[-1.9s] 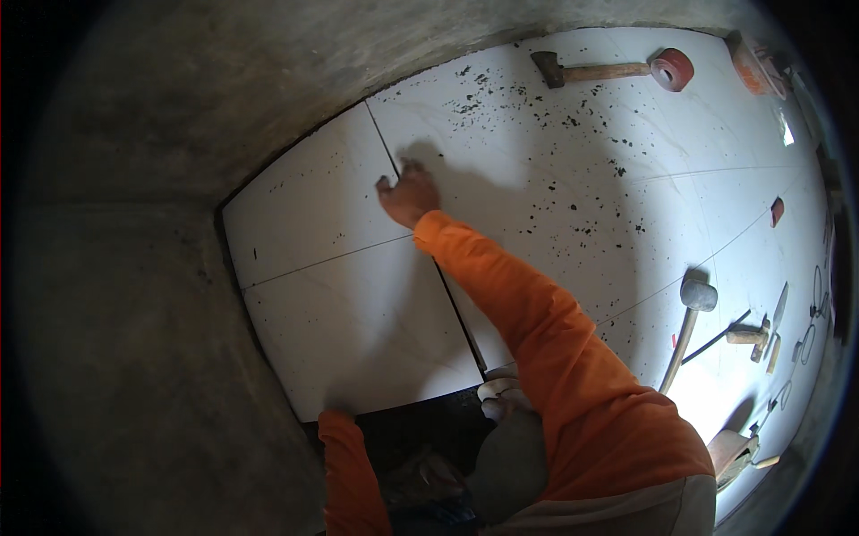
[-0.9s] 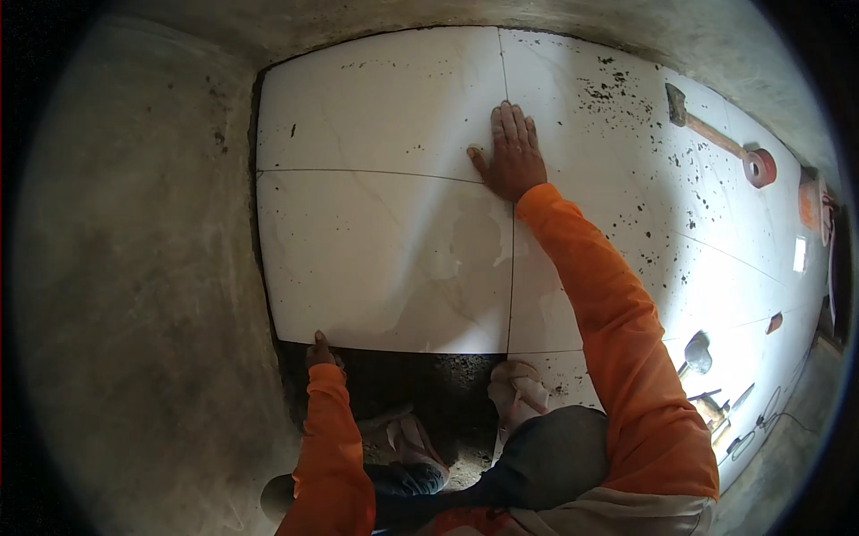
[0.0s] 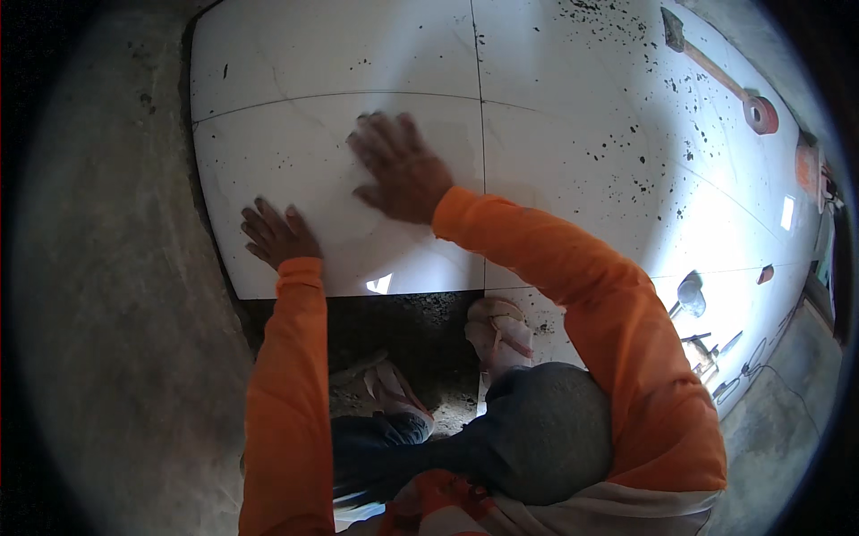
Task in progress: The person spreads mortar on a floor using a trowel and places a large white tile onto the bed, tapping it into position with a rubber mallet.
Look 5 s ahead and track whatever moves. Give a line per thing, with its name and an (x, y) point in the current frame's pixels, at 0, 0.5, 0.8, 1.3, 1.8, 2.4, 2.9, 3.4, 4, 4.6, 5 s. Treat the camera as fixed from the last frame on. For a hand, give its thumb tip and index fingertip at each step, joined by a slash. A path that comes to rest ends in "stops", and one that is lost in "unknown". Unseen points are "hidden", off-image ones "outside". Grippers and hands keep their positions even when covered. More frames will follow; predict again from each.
rubber mallet with wooden handle: (682, 304) (682, 304) (682, 304) (682, 304) (678, 311) (520, 31) (216, 76) (224, 89) (224, 83) (235, 75) outside
left hand: (297, 209)/(262, 200) (363, 443)/(356, 427) (307, 456)/(301, 453) (263, 332)/(243, 313) (262, 162)/(237, 140) (248, 153)/(213, 145) (255, 148)/(218, 137) (256, 148)/(219, 138) (256, 151)/(222, 140) (255, 147)/(218, 135) (251, 153)/(216, 140)
right hand: (364, 184)/(360, 133) (529, 246)/(534, 219) (578, 323)/(580, 327) (626, 300)/(641, 290) (640, 344)/(649, 352) (539, 157)/(551, 161) (234, 130)/(265, 128) (251, 142)/(280, 138) (256, 136)/(283, 135) (260, 113)/(287, 114) (348, 24)/(374, 23)

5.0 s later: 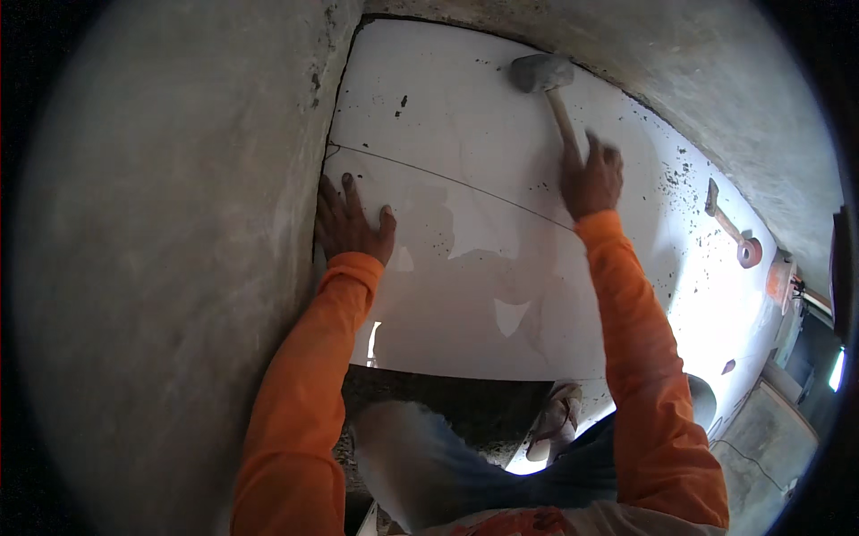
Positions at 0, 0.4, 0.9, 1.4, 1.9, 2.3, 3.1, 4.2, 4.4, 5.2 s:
rubber mallet with wooden handle: (561, 115) (576, 122) (576, 122) (576, 122) (569, 120) (529, 202) hidden (437, 95) (430, 96) (414, 104)
right hand: (540, 140)/(552, 147) (367, 38)/(377, 36) (358, 54)/(366, 53) (361, 76)/(364, 72) (560, 134)/(570, 138) (444, 123)/(446, 120) (426, 142)/(427, 139) (428, 113)/(426, 136) (430, 115)/(422, 145) (419, 133)/(423, 151)

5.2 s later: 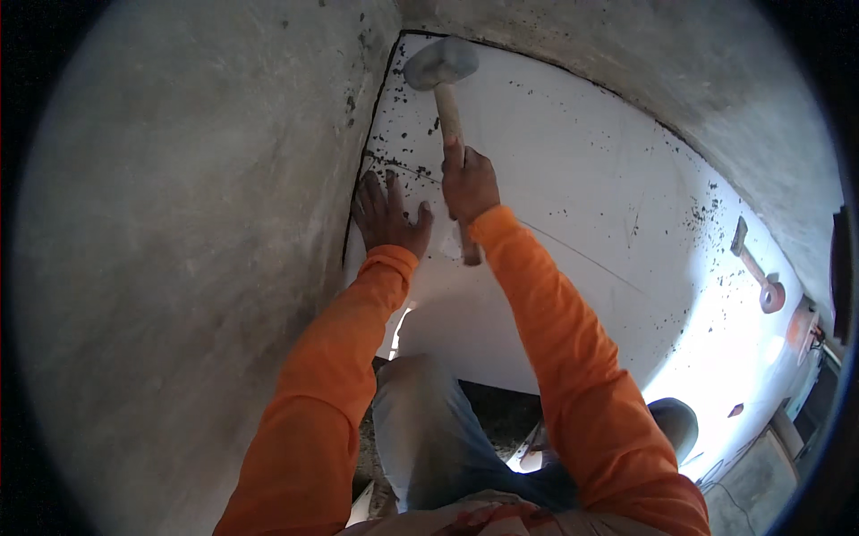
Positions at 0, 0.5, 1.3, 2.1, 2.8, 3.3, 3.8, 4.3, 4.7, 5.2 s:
rubber mallet with wooden handle: (450, 121) (461, 112) (481, 150) (696, 367) (644, 419) (660, 388) (665, 374) (496, 290) (471, 238) (473, 179)
right hand: (450, 151)/(455, 166) (443, 140)/(443, 162) (483, 180)/(486, 182) (681, 386)/(667, 397) (630, 437)/(622, 447) (639, 405)/(633, 409) (643, 405)/(645, 392) (518, 327)/(529, 324) (496, 288)/(509, 290) (475, 231)/(492, 226)

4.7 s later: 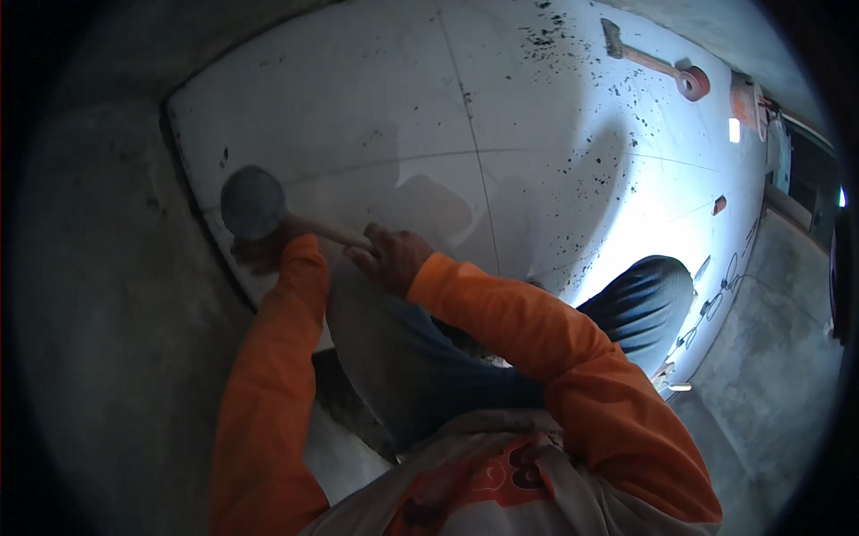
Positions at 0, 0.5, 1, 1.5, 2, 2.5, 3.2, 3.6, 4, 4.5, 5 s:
rubber mallet with wooden handle: (303, 226) (278, 178) (270, 181) (258, 187) (273, 179) (340, 170) (322, 175) (343, 144) (394, 132) (400, 128) (411, 158)
right hand: (354, 249)/(375, 238) (305, 216)/(323, 197) (296, 213)/(319, 201) (294, 207)/(316, 190) (313, 208)/(335, 194) (345, 205)/(363, 201) (350, 197)/(366, 197) (368, 183)/(392, 185) (405, 164)/(427, 187) (409, 158)/(426, 184) (400, 221)/(412, 219)

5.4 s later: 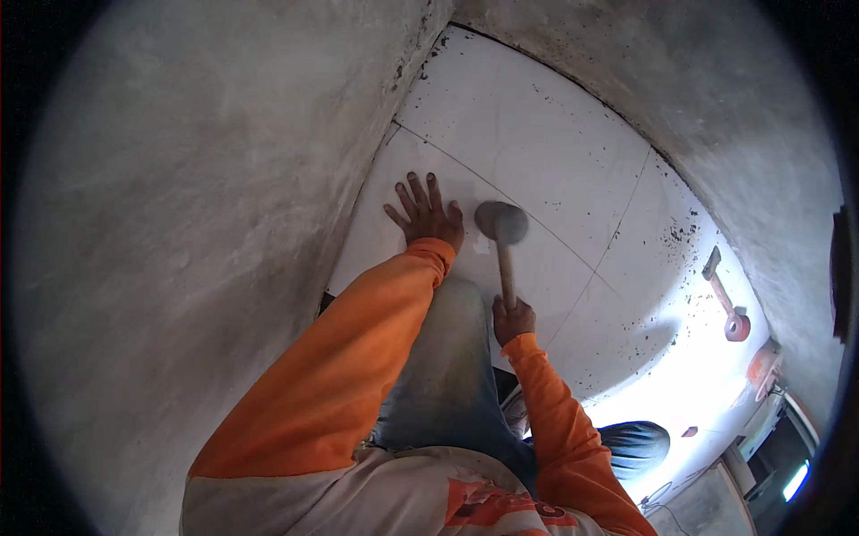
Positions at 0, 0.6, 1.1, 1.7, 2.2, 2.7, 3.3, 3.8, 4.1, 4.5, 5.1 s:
rubber mallet with wooden handle: (505, 259) (518, 262) (502, 255) (509, 265) (480, 253) (460, 242) (467, 240) (499, 270) (501, 277) (511, 289) (515, 303)
left hand: (451, 205)/(427, 175) (449, 201)/(429, 171) (446, 205)/(426, 177) (447, 202)/(426, 174) (442, 204)/(421, 177) (410, 196)/(399, 169) (439, 207)/(413, 173) (435, 194)/(418, 169) (438, 197)/(415, 172) (471, 230)/(472, 194) (475, 233)/(486, 198)
right hand: (498, 298)/(504, 304) (511, 275)/(512, 286) (509, 286)/(513, 296) (509, 287)/(513, 292) (500, 300)/(503, 299) (488, 281)/(489, 280) (493, 291)/(497, 287) (515, 301)/(519, 297) (517, 320)/(518, 320) (526, 328)/(530, 327) (522, 316)/(525, 307)

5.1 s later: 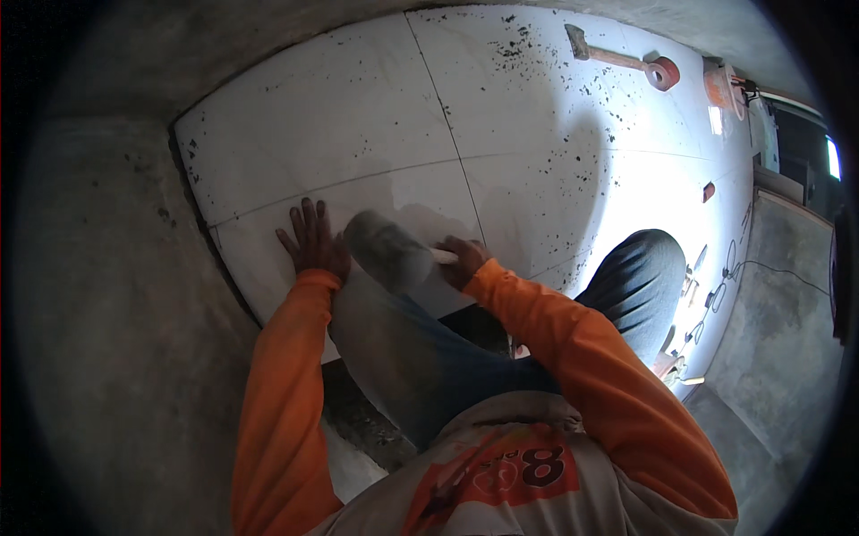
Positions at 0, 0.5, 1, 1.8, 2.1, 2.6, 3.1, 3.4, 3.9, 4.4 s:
rubber mallet with wooden handle: (420, 255) (402, 240) (399, 233) (440, 213) (431, 195) (480, 160) (465, 148) (461, 204) (433, 273) (429, 303)
left hand: (340, 236)/(319, 204) (339, 237)/(315, 206) (326, 238)/(310, 207) (302, 228)/(274, 215) (391, 243)/(363, 222) (490, 376)/(494, 354) (488, 315)/(489, 288) (476, 288)/(469, 260) (352, 293)/(317, 299) (352, 294)/(315, 298)
right hand: (435, 259)/(435, 248) (446, 260)/(450, 256) (440, 247)/(443, 242) (499, 209)/(503, 206) (490, 210)/(498, 211) (493, 190)/(501, 191) (478, 186)/(492, 182) (487, 249)/(488, 231) (479, 286)/(482, 270) (482, 299)/(482, 282)

